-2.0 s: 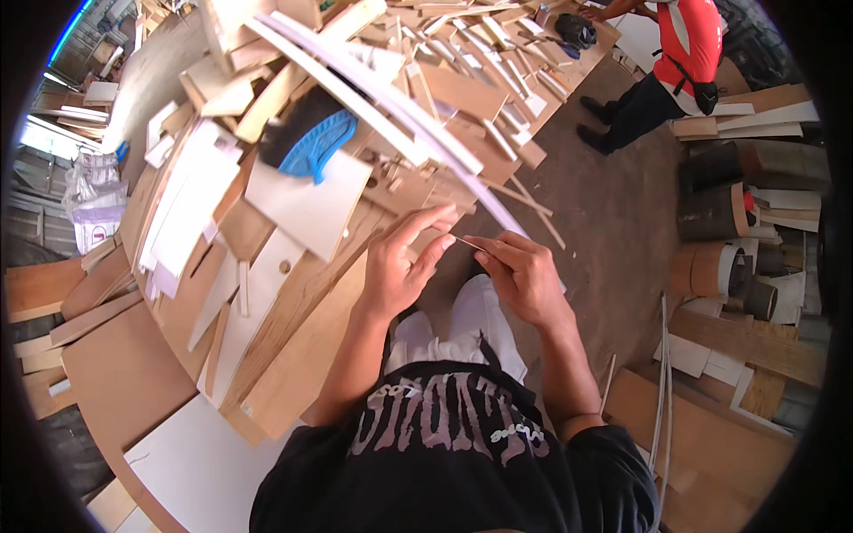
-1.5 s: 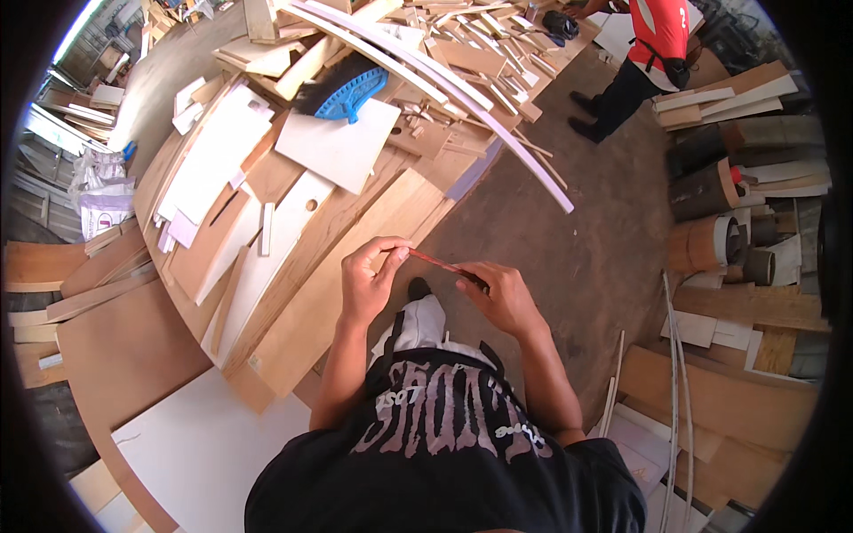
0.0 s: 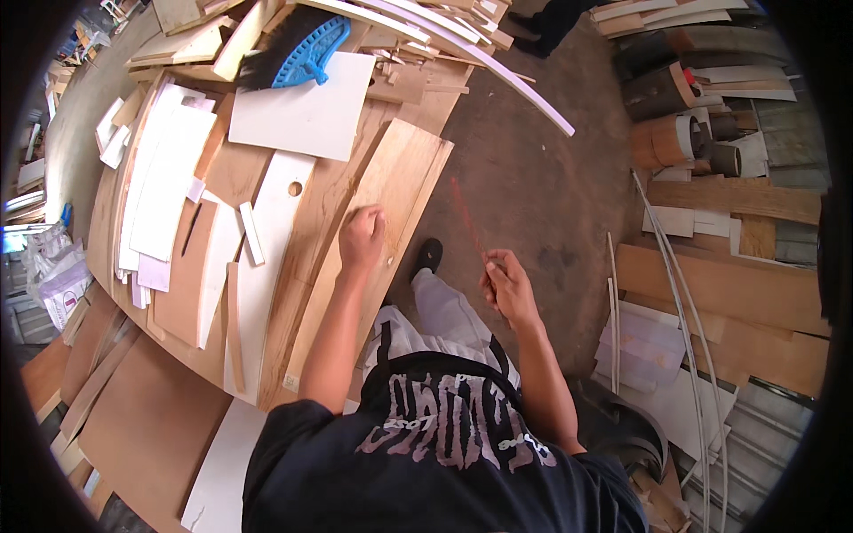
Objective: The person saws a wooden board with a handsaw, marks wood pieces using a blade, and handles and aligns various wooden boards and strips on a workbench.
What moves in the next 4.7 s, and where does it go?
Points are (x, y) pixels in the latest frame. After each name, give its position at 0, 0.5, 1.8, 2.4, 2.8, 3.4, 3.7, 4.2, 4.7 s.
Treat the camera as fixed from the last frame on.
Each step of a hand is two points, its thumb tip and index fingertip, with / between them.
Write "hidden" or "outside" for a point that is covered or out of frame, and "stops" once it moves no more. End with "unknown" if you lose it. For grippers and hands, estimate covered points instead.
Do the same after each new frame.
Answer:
reddish hacksaw blade: (472, 236) (462, 166) (450, 181) (451, 182) (449, 190) (432, 233) (426, 261) (411, 258) (418, 257)
long light wooden board: (373, 247) (392, 208) (393, 214) (393, 217) (394, 218) (389, 223) (389, 229) (383, 241) (381, 250)
left hand: (380, 214)/(378, 208) (387, 183)/(388, 169) (385, 183)/(387, 170) (387, 184)/(388, 170) (389, 184)/(389, 169) (389, 184)/(389, 168) (392, 181)/(390, 168) (395, 177)/(390, 158) (387, 197)/(389, 177)
right hand: (491, 263)/(483, 256) (470, 178)/(465, 168) (454, 182)/(446, 174) (453, 180)/(442, 171) (450, 182)/(441, 174) (434, 227)/(422, 220) (422, 251)/(408, 248) (420, 271)/(426, 277) (426, 264)/(435, 268)

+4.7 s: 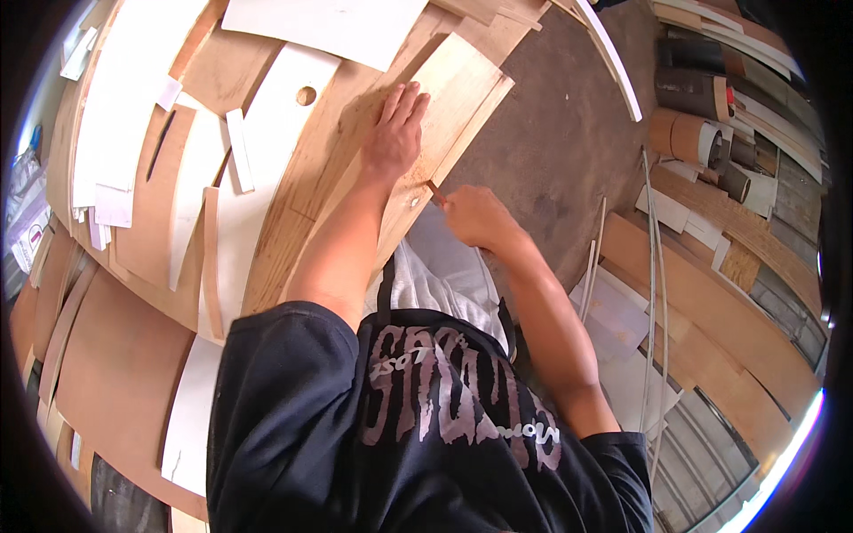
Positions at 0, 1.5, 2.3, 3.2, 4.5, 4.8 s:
reddish hacksaw blade: (441, 199) (447, 209) (365, 133) (313, 179) stops
long light wooden board: (400, 184) (408, 187) (368, 191) (379, 170) (408, 129) (341, 65)
left hand: (418, 121)/(425, 98) (416, 120)/(427, 96) (330, 232)/(316, 213) (335, 219)/(301, 201) (339, 272)/(343, 262) (295, 267)/(302, 237)
right hand: (452, 211)/(459, 216) (451, 225)/(458, 232) (376, 164)/(374, 151) (414, 187)/(411, 184) (484, 174)/(457, 132) (461, 224)/(435, 166)

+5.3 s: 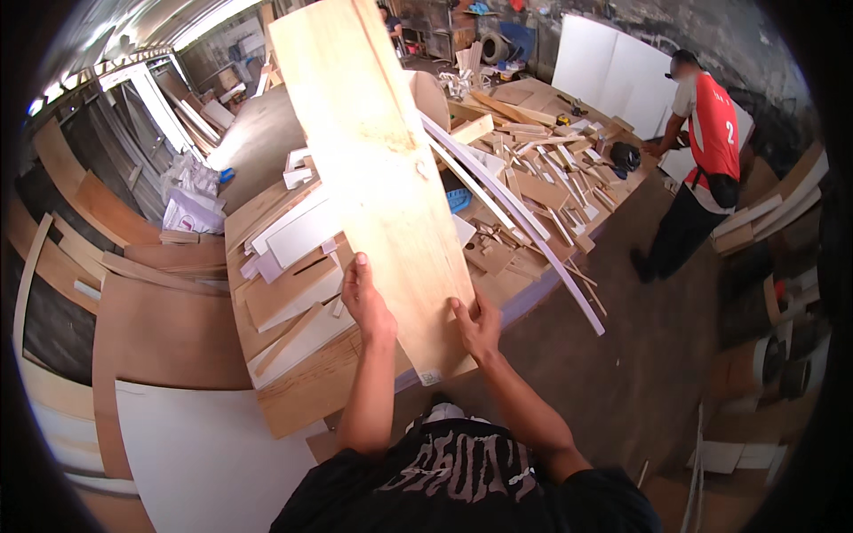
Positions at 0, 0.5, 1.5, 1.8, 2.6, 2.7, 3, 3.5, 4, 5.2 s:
long light wooden board: (380, 193) (410, 179) (393, 178) (395, 173) (447, 200) (447, 200) (452, 184) (466, 178) (468, 178) (473, 181)
left hand: (359, 253)/(372, 255) (393, 264)/(400, 261) (412, 251)/(412, 248) (414, 245)/(415, 244) (442, 236)/(432, 231) (440, 234)/(430, 228) (440, 209)/(436, 203) (458, 201)/(455, 198) (471, 213)/(463, 213) (465, 232)/(461, 229)
right hand: (454, 300)/(466, 283) (481, 301)/(489, 286) (473, 271)/(474, 262) (459, 258)/(480, 217) (472, 248)/(493, 221) (470, 247)/(492, 221) (471, 220)/(495, 198) (493, 204)/(501, 187) (502, 210)/(508, 191) (483, 230)/(497, 188)

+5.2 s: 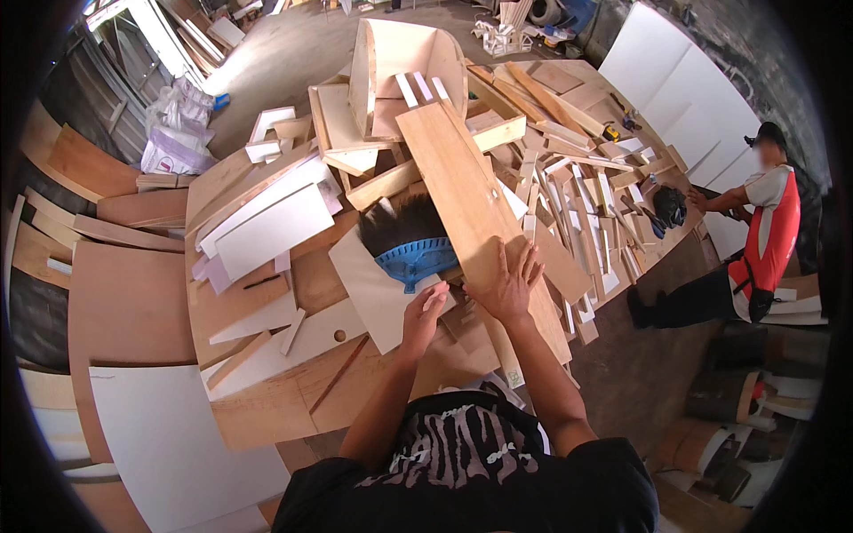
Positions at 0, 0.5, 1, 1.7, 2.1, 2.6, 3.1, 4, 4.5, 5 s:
long light wooden board: (473, 220) (495, 225) (495, 225) (495, 225) (495, 225) (495, 225) (495, 225) (477, 223) (470, 231) (457, 236)
white rectangular panel: (380, 293) (380, 293) (380, 293) (380, 293) (389, 294) (343, 317) stops
white-faced wooden strip: (407, 91) (407, 91) (407, 91) (407, 91) (407, 91) (407, 91) (407, 91) (407, 91) (407, 91) (480, 209)
left hand: (443, 294)/(442, 281) (397, 337)/(395, 327) (376, 369)/(376, 357) (359, 402)/(357, 394) (343, 392)/(346, 384) (320, 375)/(325, 366) (335, 370)/(340, 361) (466, 316)/(465, 301) (464, 306)/(455, 285) (444, 306)/(428, 284)
right hand: (468, 290)/(503, 238) (453, 323)/(456, 292) (439, 359)/(441, 343) (411, 353)/(431, 333) (412, 310)/(422, 308) (376, 355)/(380, 351) (383, 375)/(389, 372) (478, 317)/(518, 262) (508, 289)/(523, 266) (512, 284)/(521, 267)

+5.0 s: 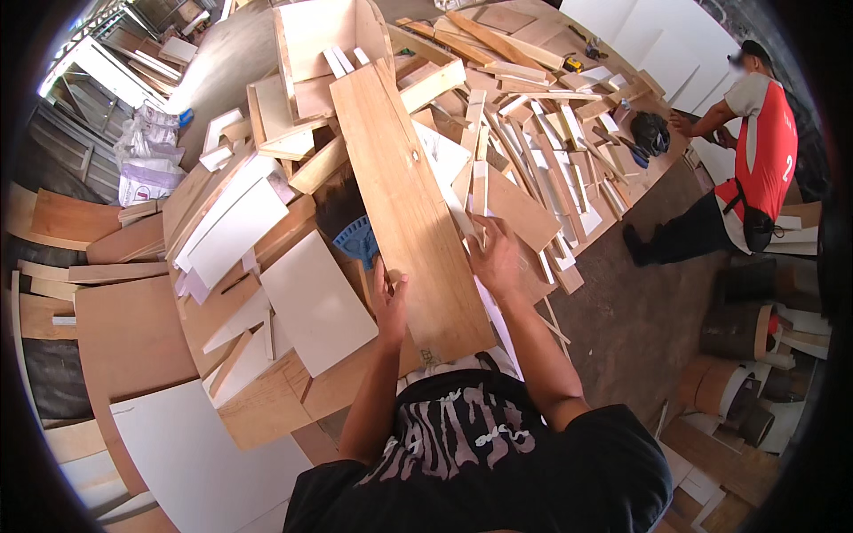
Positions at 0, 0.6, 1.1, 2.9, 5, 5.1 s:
long light wooden board: (404, 200) (410, 196) (415, 180) (418, 169) (406, 188) (405, 187)
white-faced wooden strip: (433, 167) (439, 147) (495, 151) (276, 291) (285, 308) (285, 308)
long lilac strip: (493, 313) (493, 313) (493, 313) (493, 313) (507, 230) (508, 231)
left hand: (403, 275)/(385, 255) (417, 277)/(418, 268) (428, 243)/(417, 241) (315, 354)/(323, 342) (421, 306)/(429, 302) (421, 304)/(429, 300)
right hand: (468, 241)/(478, 221) (510, 251)/(515, 244) (575, 292)/(581, 281) (362, 337)/(363, 322) (567, 353)/(574, 346) (572, 359)/(580, 351)

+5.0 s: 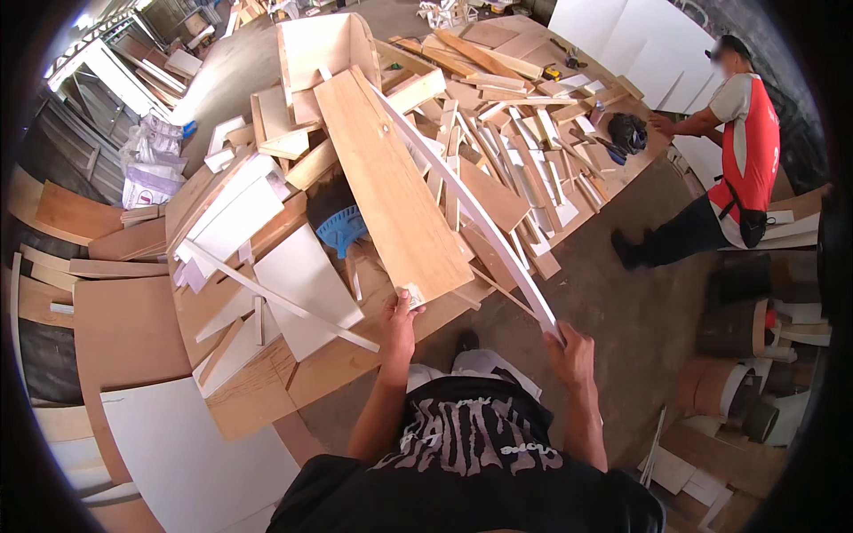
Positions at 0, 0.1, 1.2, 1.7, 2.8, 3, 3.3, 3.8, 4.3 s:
long light wooden board: (386, 180) (385, 178) (389, 159) stops
long lilac strip: (477, 213) (479, 214) (383, 216) (254, 290) (291, 276) (298, 275) stops
left hand: (400, 290)/(408, 288) (400, 288)/(409, 286) (393, 321)/(379, 297) (314, 379)/(308, 363) (340, 342)/(342, 332) (337, 340)/(338, 328) (322, 338)/(324, 326) (311, 363)/(311, 355) (312, 357)/(314, 349)
right hand: (543, 332)/(551, 326) (549, 338)/(557, 331) (487, 366)/(494, 338) (388, 386)/(387, 359) (404, 329)/(396, 310) (402, 324)/(396, 308) (396, 329)/(394, 316) (365, 338)/(363, 323) (383, 330)/(382, 312)

